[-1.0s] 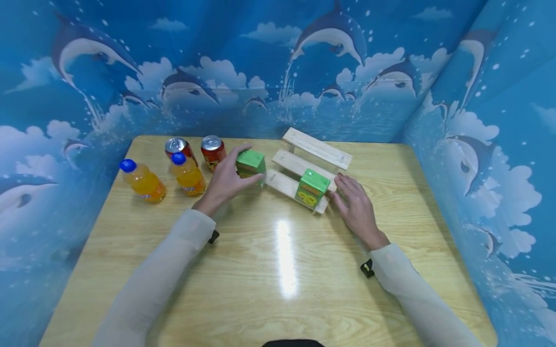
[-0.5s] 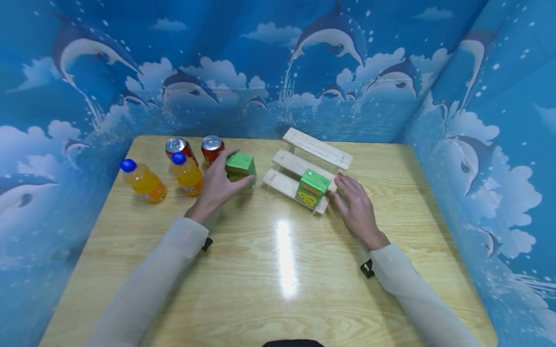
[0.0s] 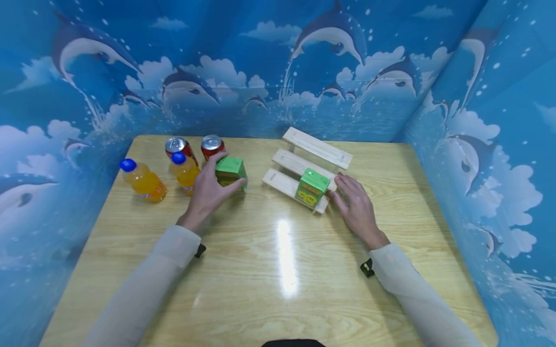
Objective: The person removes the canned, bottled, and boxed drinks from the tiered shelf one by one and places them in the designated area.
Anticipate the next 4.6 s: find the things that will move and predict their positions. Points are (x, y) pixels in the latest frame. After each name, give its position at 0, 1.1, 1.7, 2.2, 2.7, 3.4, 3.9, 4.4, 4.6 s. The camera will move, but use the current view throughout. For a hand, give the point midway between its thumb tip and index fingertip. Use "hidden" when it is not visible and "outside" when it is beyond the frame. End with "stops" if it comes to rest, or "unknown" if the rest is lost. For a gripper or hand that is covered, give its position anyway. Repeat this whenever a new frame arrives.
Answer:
green drink carton: (231, 173) (208, 188) (197, 194) (183, 197) (166, 199) (155, 204) (156, 204) stops
left hand: (235, 165) (211, 180) (198, 185) (182, 187) (164, 191) (154, 197) (156, 197) (157, 193) (156, 191)

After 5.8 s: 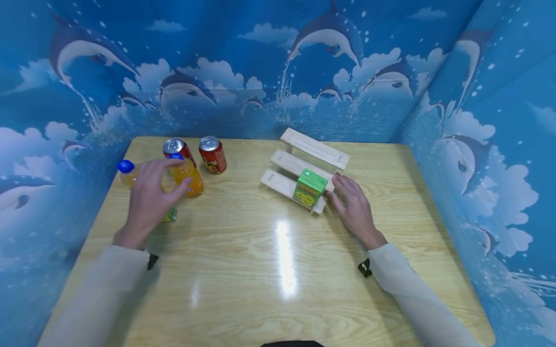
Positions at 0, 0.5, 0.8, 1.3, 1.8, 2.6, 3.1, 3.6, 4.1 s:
left hand: (185, 170) (219, 167) (241, 168) (271, 175) (290, 177) (315, 184) (318, 184) (320, 184) (315, 182)

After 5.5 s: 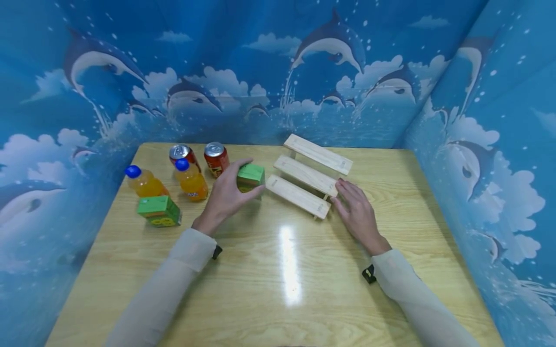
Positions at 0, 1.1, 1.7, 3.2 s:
green drink carton: (251, 179) (220, 186) (215, 193) hidden
left hand: (256, 173) (224, 177) (219, 183) unknown

